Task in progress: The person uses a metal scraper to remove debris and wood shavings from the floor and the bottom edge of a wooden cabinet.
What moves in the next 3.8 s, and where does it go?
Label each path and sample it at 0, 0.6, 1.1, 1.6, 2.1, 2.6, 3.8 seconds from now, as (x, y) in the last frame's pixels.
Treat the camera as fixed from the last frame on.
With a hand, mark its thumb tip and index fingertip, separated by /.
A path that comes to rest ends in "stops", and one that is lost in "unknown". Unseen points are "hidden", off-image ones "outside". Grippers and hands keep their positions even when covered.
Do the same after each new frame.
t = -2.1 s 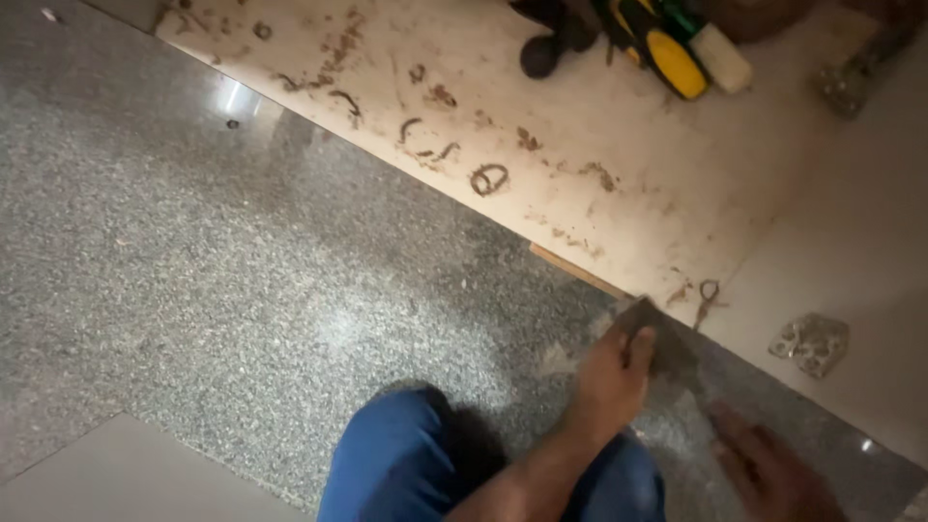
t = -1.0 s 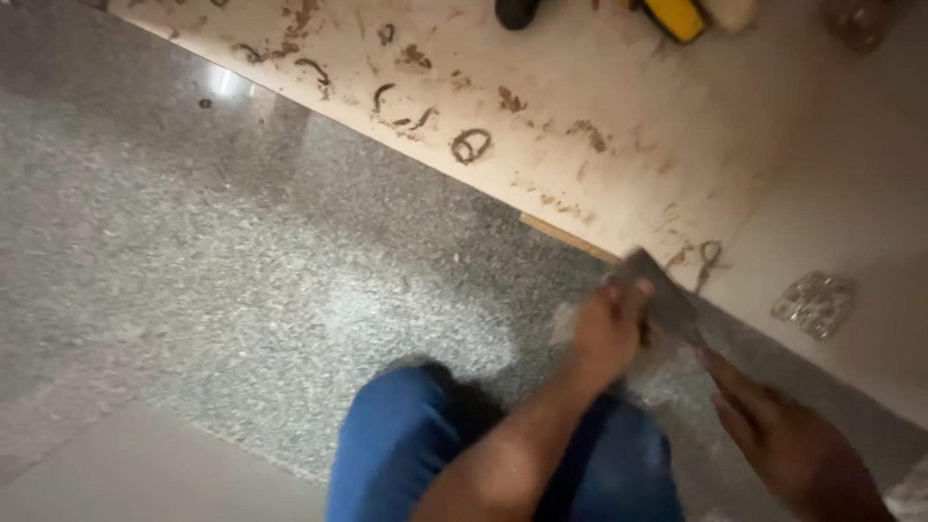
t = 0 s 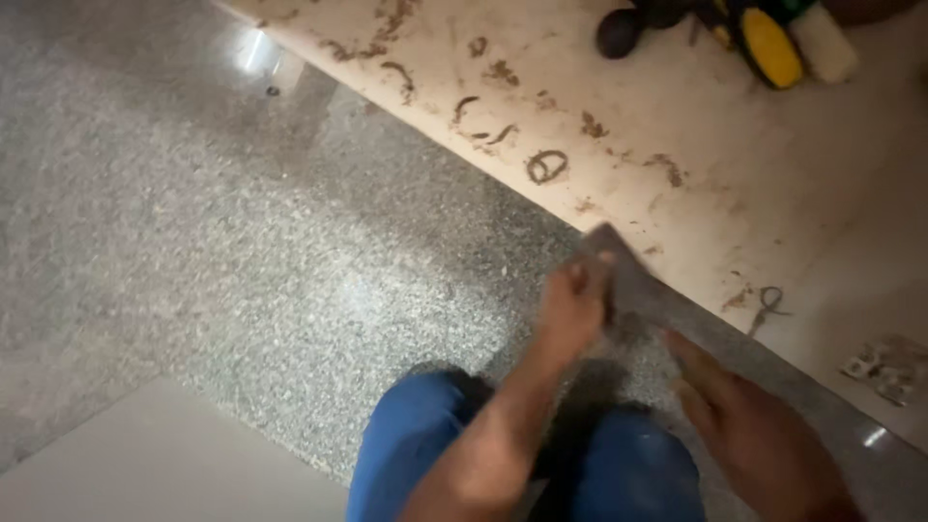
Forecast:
wide metal chisel scraper with wooden handle: (657, 325) (600, 297) (578, 296) (581, 305) (567, 284) (566, 287) (477, 242)
left hand: (606, 263)/(607, 288) (552, 230)/(558, 245) (527, 221)/(541, 244) (521, 203)/(530, 233) (521, 207)/(533, 237) (494, 193)/(506, 221) (426, 166)/(455, 193)
right hand: (672, 386)/(674, 329) (614, 371)/(617, 313) (600, 365)/(597, 320) (590, 349)/(590, 314) (596, 342)/(599, 312) (574, 330)/(580, 297) (483, 305)/(483, 254)

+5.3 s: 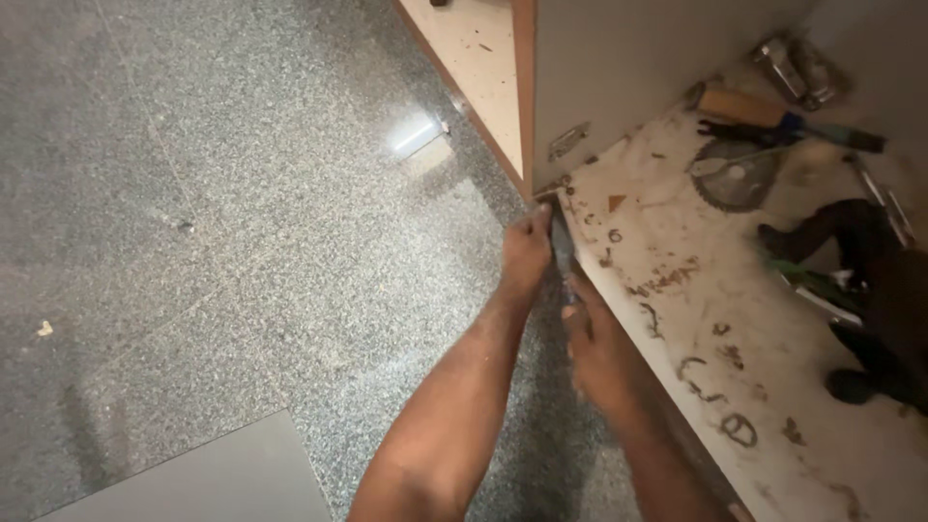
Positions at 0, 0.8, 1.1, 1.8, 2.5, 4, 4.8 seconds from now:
wide metal chisel scraper with wooden handle: (567, 278) (583, 359) (585, 359) (595, 368) (604, 384) (634, 476) (634, 495)
left hand: (551, 210)/(554, 224) (608, 374)/(654, 369) (611, 383)/(638, 358) (670, 405)/(630, 375) (626, 401)/(661, 406) (653, 497)/(664, 448) (668, 514)/(714, 507)
right hand: (568, 314)/(573, 285) (637, 372)/(610, 365) (632, 367)/(604, 360) (642, 379)/(608, 370) (662, 414)/(638, 402) outside/(693, 520) (698, 515)/(682, 504)

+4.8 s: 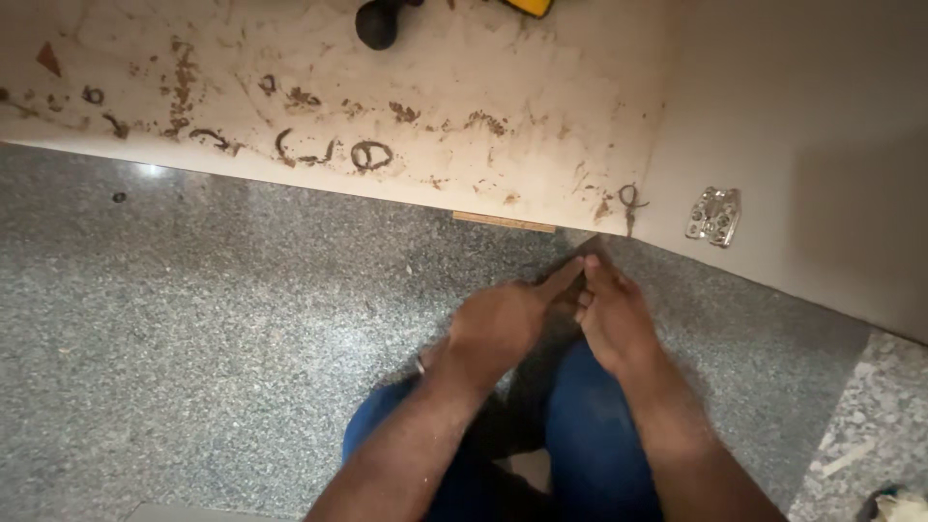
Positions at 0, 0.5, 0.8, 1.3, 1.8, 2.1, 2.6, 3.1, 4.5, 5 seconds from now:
wide metal chisel scraper with wooden handle: (515, 304) (542, 279) (543, 264) (584, 309) (704, 367) (708, 369) (661, 390) (279, 435) (111, 457) (102, 457)
left hand: (541, 304)/(579, 257) (561, 282)/(605, 240) (558, 273)/(606, 245) (601, 308)/(577, 286) (687, 320)/(709, 344) (687, 314)/(711, 341) (644, 326)/(662, 345) (270, 411)/(236, 405) (126, 394)/(73, 381) (115, 404)/(58, 383)
right hand: (591, 260)/(574, 260) (611, 249)/(596, 253) (614, 249)/(600, 261) (641, 307)/(609, 309) (726, 452)/(727, 413) (735, 464)/(730, 447) (701, 501)/(685, 428) (244, 354)/(209, 292) (170, 248)/(117, 199) (201, 228)/(149, 177)

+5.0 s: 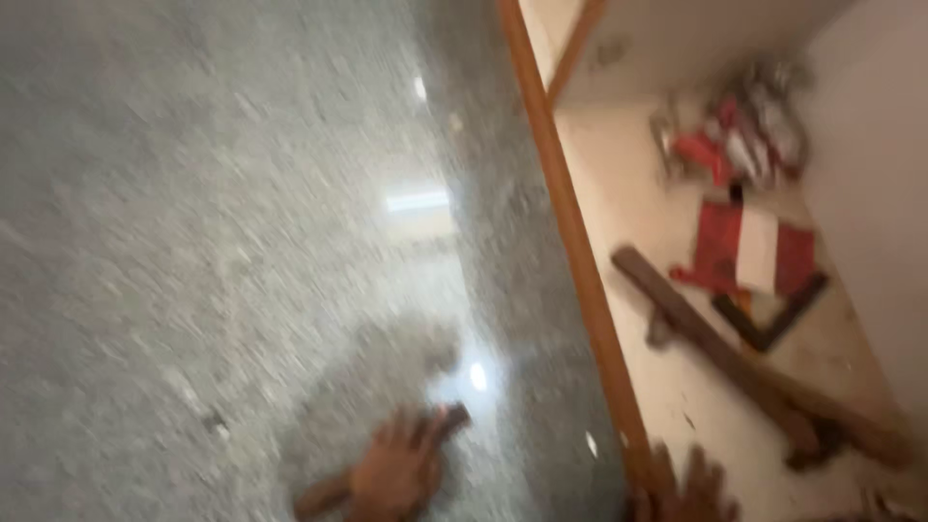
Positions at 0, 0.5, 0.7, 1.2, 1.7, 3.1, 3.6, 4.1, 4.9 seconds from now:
wide metal chisel scraper with wooden handle: (384, 463) (346, 383) (365, 309) (416, 263) (462, 232) (529, 233) (561, 265) (476, 249) (603, 264)
left hand: (438, 449)/(439, 400) (396, 363)/(387, 321) (407, 293)/(391, 252) (449, 255)/(432, 217) (476, 228)/(460, 196) (531, 241)/(558, 221) (564, 289)/(591, 283) (482, 270)/(522, 263) (624, 304)/(661, 285)
right hand: (636, 474)/(658, 435) (619, 327)/(655, 296) (629, 298)/(664, 269) (646, 281)/(678, 249) (635, 266)/(657, 240) (686, 286)/(710, 265) (702, 334)/(723, 310) (605, 341)/(668, 321) (683, 358)/(707, 352)

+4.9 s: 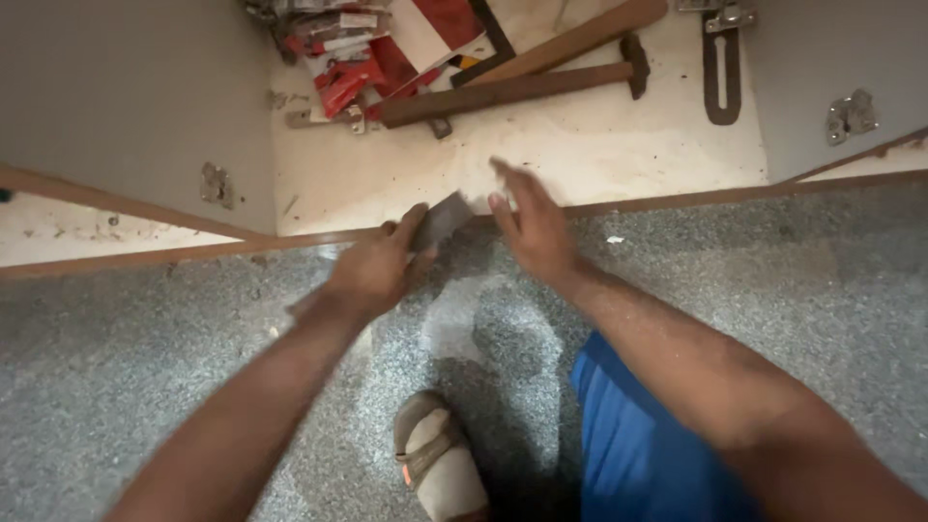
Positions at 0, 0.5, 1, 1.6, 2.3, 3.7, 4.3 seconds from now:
wide metal chisel scraper with wooden handle: (386, 261) (467, 275) (465, 277) (464, 277) (478, 271) (504, 251) (603, 268)
left hand: (431, 249)/(420, 201) (510, 246)/(487, 207) (511, 254)/(494, 211) (509, 255)/(492, 211) (520, 254)/(503, 205) (518, 242)/(516, 205) (615, 295)/(626, 231)
right hand: (496, 201)/(497, 166) (507, 222)/(501, 188) (504, 240)/(509, 193) (515, 254)/(518, 204) (514, 221)/(502, 230) (521, 202)/(517, 213) (652, 200)/(640, 200)

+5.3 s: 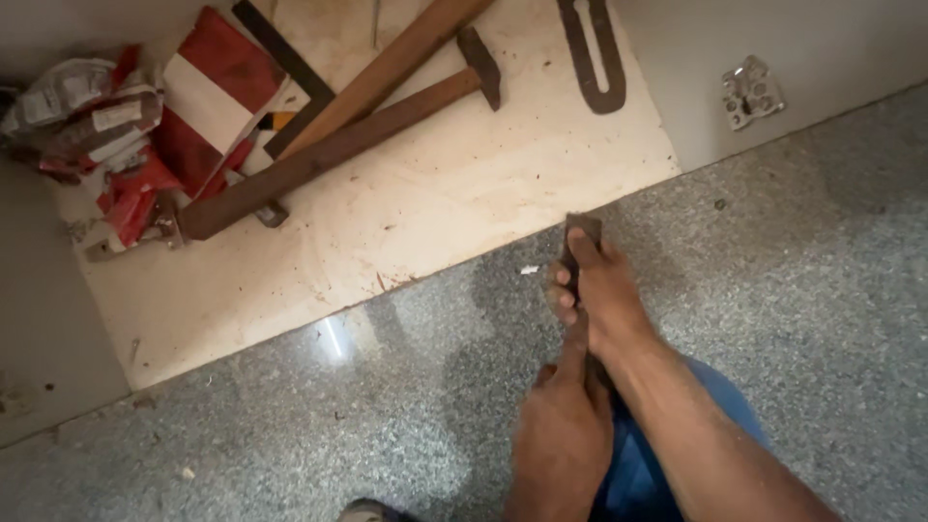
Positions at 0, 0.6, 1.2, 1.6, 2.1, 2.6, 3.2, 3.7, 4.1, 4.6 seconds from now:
wide metal chisel scraper with wooden handle: (577, 331) (579, 338) (584, 348) (586, 320) (592, 322) (600, 319) (597, 332) (600, 327) (554, 351) (552, 344)
left hand: (594, 375)/(575, 316) (591, 394)/(574, 322) (603, 379)/(579, 313) (607, 380)/(588, 311) (605, 378)/(587, 308) (607, 372)/(595, 309) (617, 365)/(601, 305) (611, 384)/(603, 315) (555, 385)/(555, 324) (560, 375)/(556, 317)
right hand: (572, 240)/(573, 252) (586, 249)/(571, 276) (587, 242)/(578, 269) (594, 234)/(572, 272) (600, 233)/(592, 259) (610, 231)/(593, 253) (613, 228)/(597, 250) (624, 233)/(609, 256) (584, 242)/(563, 256) (577, 240)/(560, 255)

